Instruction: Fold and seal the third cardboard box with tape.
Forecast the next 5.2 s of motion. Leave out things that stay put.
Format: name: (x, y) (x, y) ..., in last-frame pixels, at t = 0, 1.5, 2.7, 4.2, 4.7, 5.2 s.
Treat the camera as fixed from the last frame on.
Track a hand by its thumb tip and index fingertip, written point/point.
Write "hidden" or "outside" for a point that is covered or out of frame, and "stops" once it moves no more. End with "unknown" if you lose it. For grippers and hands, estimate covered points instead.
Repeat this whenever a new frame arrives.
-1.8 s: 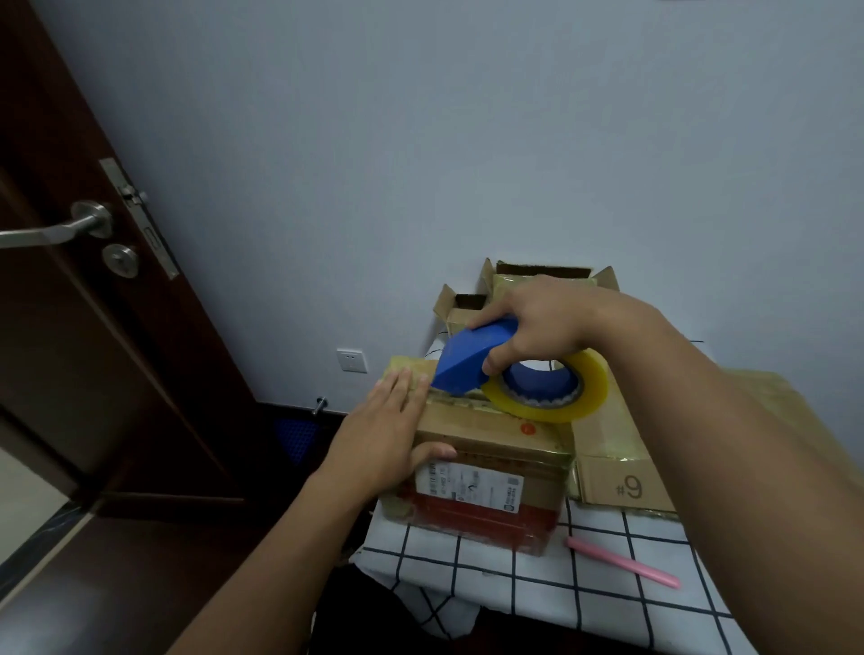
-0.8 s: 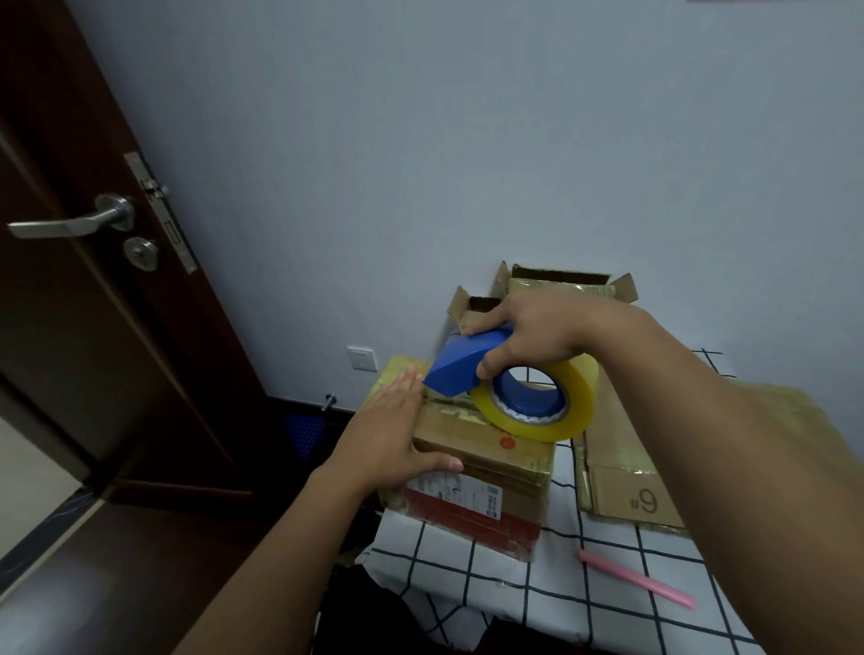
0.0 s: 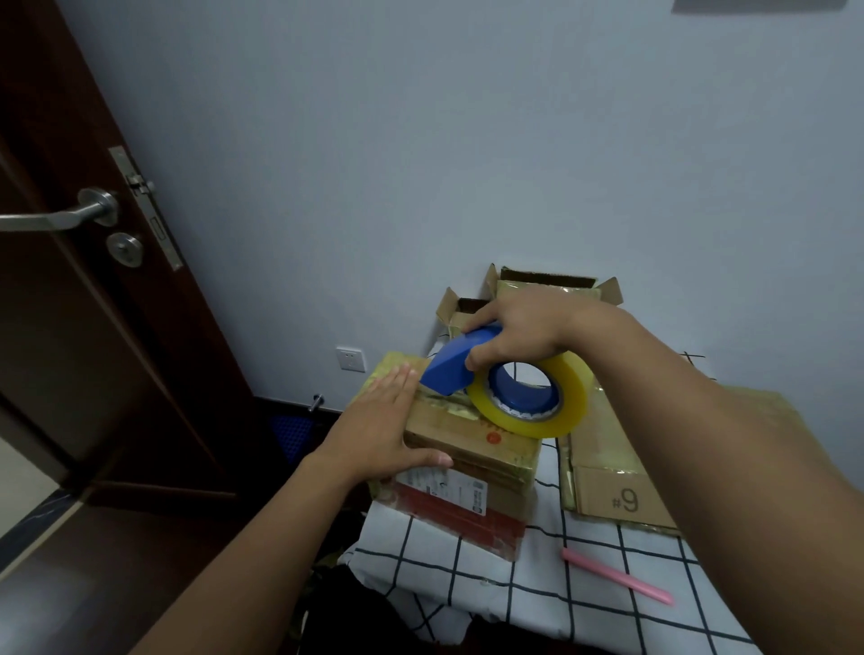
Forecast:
brown and red cardboard box: (450, 451) (454, 450) (469, 444) (460, 451) (469, 455) (464, 450)
blue tape dispenser with yellowish tape roll: (506, 381) (563, 404) (607, 442) (601, 493) (649, 553) (612, 538)
left hand: (455, 462)/(418, 361) (486, 469)/(461, 374) (523, 478)/(491, 384) (525, 477)/(529, 411) (529, 479)/(542, 416) (542, 450)/(536, 423)
right hand: (462, 358)/(459, 329) (518, 375)/(512, 353) (579, 423)/(561, 374) (568, 472)/(567, 391) (613, 533)/(607, 441) (568, 522)/(578, 472)

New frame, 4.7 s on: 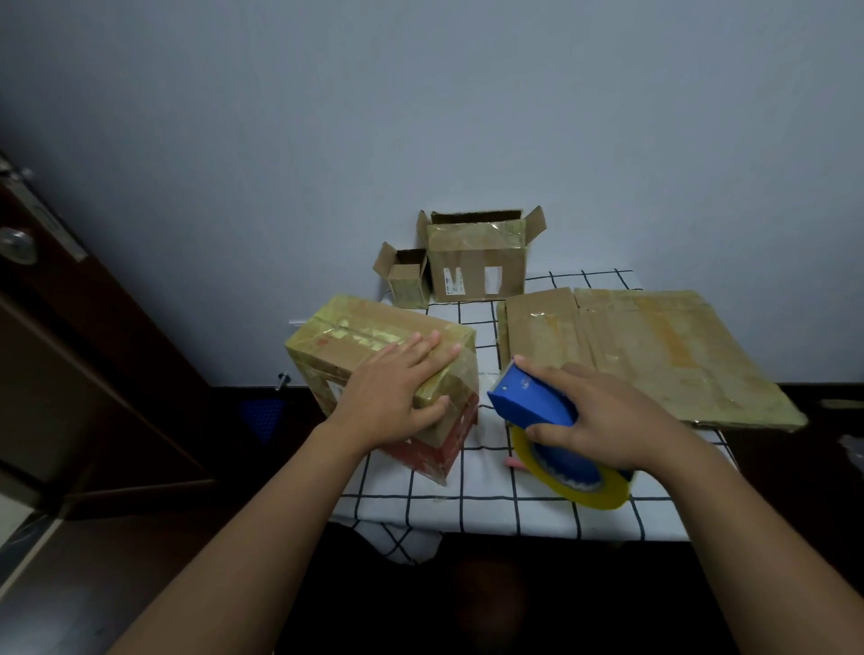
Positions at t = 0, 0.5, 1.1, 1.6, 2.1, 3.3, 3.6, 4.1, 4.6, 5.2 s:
brown and red cardboard box: (385, 381) (383, 379) (384, 378) (410, 366) (407, 363) (404, 346) stops
blue tape dispenser with yellowish tape roll: (555, 435) (529, 432) (543, 444) (544, 442) (525, 454) (512, 397) (484, 390) (466, 391) (466, 392) (506, 382)
left hand: (449, 394)/(458, 339) (461, 368)/(457, 346) (459, 372)/(450, 332) (417, 392)/(415, 334) (421, 410)/(410, 339) (416, 339)/(436, 358) (415, 319)/(443, 336) (374, 344)/(407, 333) (410, 398)/(424, 396) (398, 365)/(389, 373)
right hand: (523, 425)/(514, 348) (489, 426)/(498, 383) (491, 436)/(498, 396) (493, 428)/(501, 379) (475, 442)/(484, 391) (505, 385)/(491, 329) (480, 365)/(463, 321) (452, 378)/(436, 326) (447, 426)/(426, 348) (481, 398)/(463, 347)

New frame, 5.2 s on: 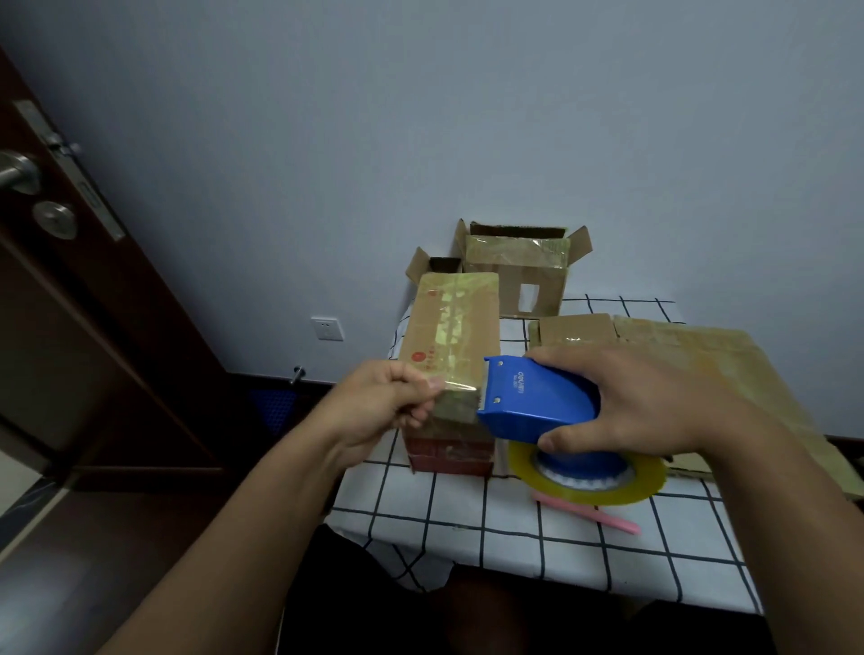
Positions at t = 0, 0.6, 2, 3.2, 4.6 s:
brown and red cardboard box: (450, 365) (450, 365) (452, 366) (471, 360) (476, 368)
blue tape dispenser with yellowish tape roll: (566, 427) (569, 393) (561, 406) (618, 427) (701, 427)
left hand: (441, 389)/(432, 397) (388, 365)/(386, 376) (396, 371)/(391, 358) (474, 433)/(487, 387) (515, 432)/(514, 390)
right hand: (536, 441)/(518, 381) (536, 398)/(512, 333) (526, 409)/(507, 351) (569, 430)/(541, 385) (681, 407)/(698, 372)

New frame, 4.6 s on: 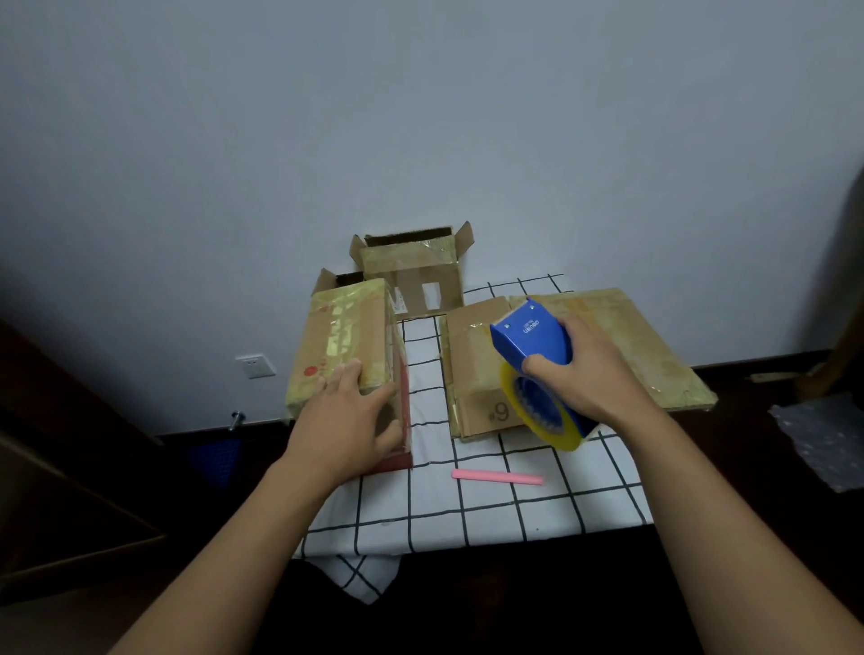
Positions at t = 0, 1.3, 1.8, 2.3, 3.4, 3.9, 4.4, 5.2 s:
brown and red cardboard box: (351, 367) (338, 368) stops
left hand: (400, 417)/(398, 381) (366, 413)/(352, 380) (295, 410)/(282, 384) (287, 415)/(292, 394) (295, 417)/(295, 404) (294, 390)/(296, 416) (308, 407)/(297, 415) (323, 403)/(301, 408)
right hand: (524, 361)/(539, 329) (404, 377)/(398, 359) (376, 421)/(381, 387) (384, 397)/(383, 364) (383, 397)/(387, 375) (364, 385)/(385, 388) (364, 393)/(390, 387) (336, 400)/(378, 372)

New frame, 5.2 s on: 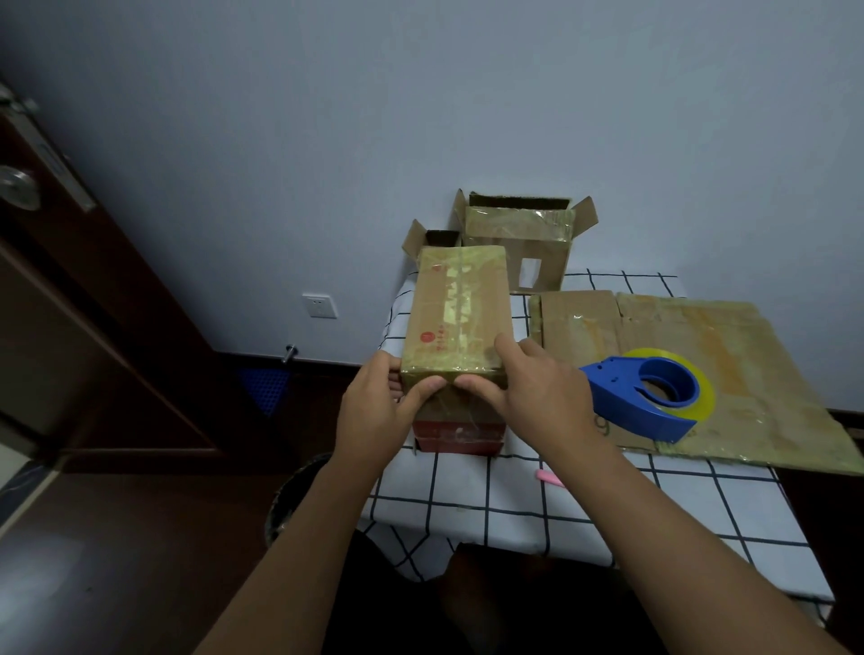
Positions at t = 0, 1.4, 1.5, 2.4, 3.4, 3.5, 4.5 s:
brown and red cardboard box: (458, 346) (460, 346) (458, 346) (457, 347) (447, 362) (423, 343) (439, 378)
left hand: (438, 377)/(408, 376) (464, 379)/(410, 373) (459, 379)/(411, 373) (420, 321)/(435, 340) (372, 343)/(351, 338) (347, 310)/(319, 299) (396, 382)/(386, 352)
right hand: (457, 379)/(499, 355) (471, 380)/(506, 366) (476, 381)/(509, 369) (507, 322)/(508, 328) (520, 346)/(533, 343) (524, 347)/(529, 343) (460, 423)/(468, 374)

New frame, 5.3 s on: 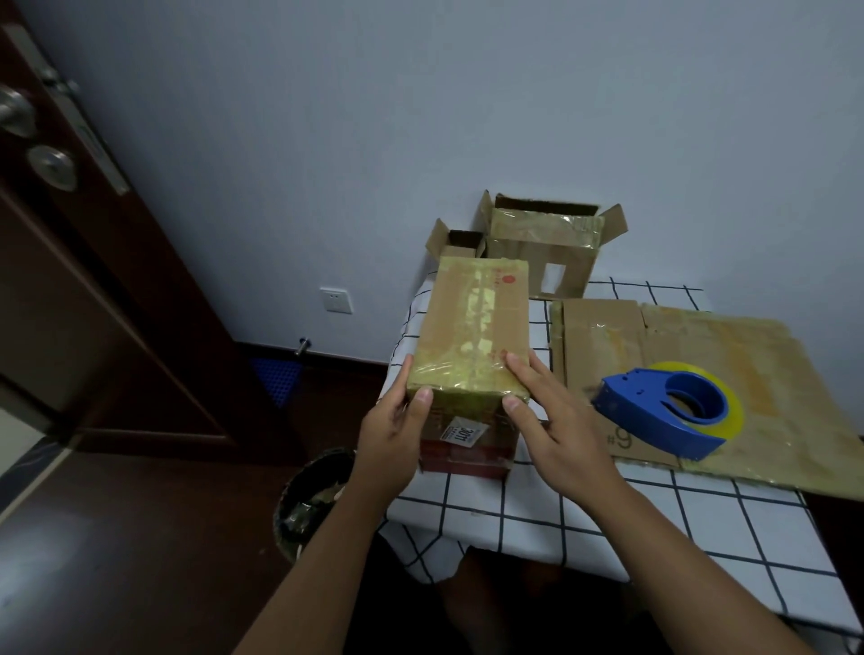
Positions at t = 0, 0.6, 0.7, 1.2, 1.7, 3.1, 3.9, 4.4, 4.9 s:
blue tape dispenser with yellowish tape roll: (668, 409) (668, 409) (668, 409) (676, 403) (650, 396) (553, 350) (572, 363) (585, 384) (610, 380)
left hand: (423, 391)/(408, 353) (427, 376)/(415, 350) (428, 378)/(414, 352) (437, 358)/(412, 323) (513, 406)/(488, 353) (484, 321)/(499, 303) (507, 333)/(518, 339) (513, 336)/(520, 352) (414, 328)/(416, 344)
right hand: (510, 398)/(506, 352) (502, 385)/(494, 348) (502, 385)/(496, 347) (610, 390)/(623, 360) (647, 422)/(664, 402) (580, 406)/(581, 350) (597, 416)/(586, 314) (572, 402)/(573, 300) (592, 397)/(565, 301)

